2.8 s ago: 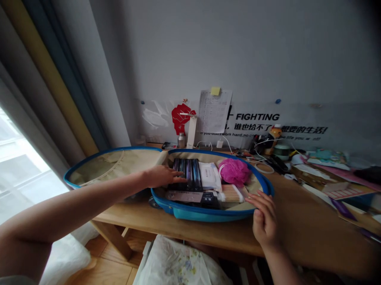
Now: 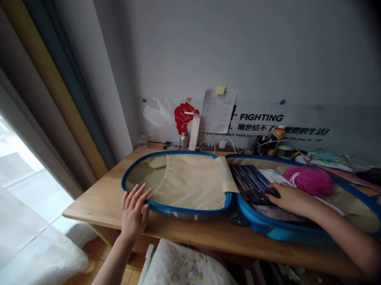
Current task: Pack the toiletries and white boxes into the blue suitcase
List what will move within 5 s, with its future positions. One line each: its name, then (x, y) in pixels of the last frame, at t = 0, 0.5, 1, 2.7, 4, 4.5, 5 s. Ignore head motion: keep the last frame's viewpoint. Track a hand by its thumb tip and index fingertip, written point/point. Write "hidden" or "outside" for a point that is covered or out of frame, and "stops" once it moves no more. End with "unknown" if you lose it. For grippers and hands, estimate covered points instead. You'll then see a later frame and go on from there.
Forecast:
toothbrush multipack: (257, 188) hidden hidden (168, 169) stops

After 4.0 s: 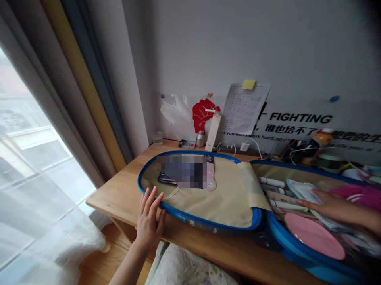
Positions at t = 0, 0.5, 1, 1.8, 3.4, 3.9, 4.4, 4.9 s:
white soft packet: hidden hidden hidden (165, 192) (174, 193) stops
magenta bath pouf: (360, 197) (360, 197) (360, 197) (360, 197) hidden hidden (239, 145) (160, 169)

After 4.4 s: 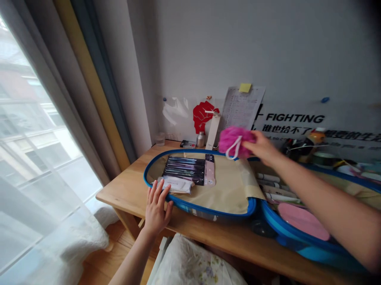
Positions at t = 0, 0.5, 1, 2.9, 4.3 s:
magenta bath pouf: (236, 142) (164, 165) hidden (162, 166) (162, 166)
red and blue printed toothpaste tube: (311, 194) (311, 194) (311, 194) hidden (186, 181)
right hand: (239, 141)/(244, 133) (164, 166)/(171, 157) unknown

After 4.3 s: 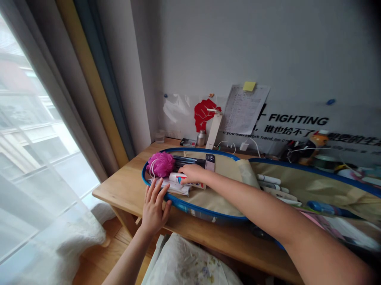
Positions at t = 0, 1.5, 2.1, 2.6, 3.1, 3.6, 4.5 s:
slim cream tube: (279, 193) (279, 193) (279, 193) (278, 193) (279, 193) (288, 181) (185, 170)
right hand: (180, 183)/(179, 174) (286, 187)/(277, 183) (290, 199)/(283, 194) (288, 198)/(282, 196) (289, 199)/(285, 197) (294, 186)/(296, 184) (187, 174)/(192, 172)

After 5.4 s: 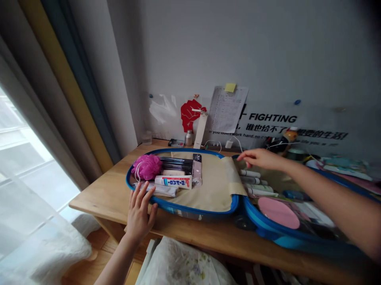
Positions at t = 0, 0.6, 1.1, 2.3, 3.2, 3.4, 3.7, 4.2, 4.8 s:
white squeeze tube: (262, 193) (260, 192) (241, 155) (173, 168) stops
small white bottle: (251, 173) (251, 173) (251, 173) hidden (249, 173) (249, 173) (251, 152) (180, 161) (174, 163)
right hand: (243, 159)/(237, 161) (269, 194)/(263, 193) (245, 157)/(244, 158) (191, 154)/(189, 155) (251, 176)/(247, 174) (248, 175)/(248, 173) (248, 157)/(247, 156) (180, 163)/(182, 160) (175, 163)/(176, 160)

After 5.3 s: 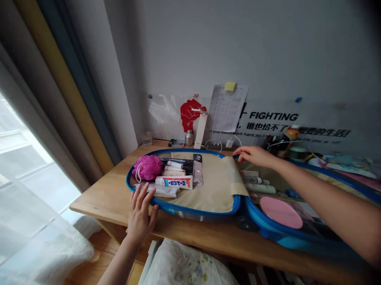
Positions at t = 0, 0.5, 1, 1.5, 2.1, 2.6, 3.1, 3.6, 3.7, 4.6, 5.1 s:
small clear plastic box: (252, 180) (250, 177) (228, 156) (164, 183) stops
round pink sponge: (281, 212) (281, 212) (281, 212) (281, 212) (281, 212) (281, 212) (282, 212) (283, 186) (268, 163) (193, 194) (191, 194)
right hand: (238, 154)/(232, 156) (256, 182)/(252, 180) (232, 163)/(229, 160) (169, 187)/(171, 183) (181, 173)/(178, 171) (273, 192)/(262, 183) (294, 224)/(269, 196) (281, 181)/(283, 182) (268, 159)/(262, 156) (196, 186)/(192, 183) (190, 203)/(183, 199)

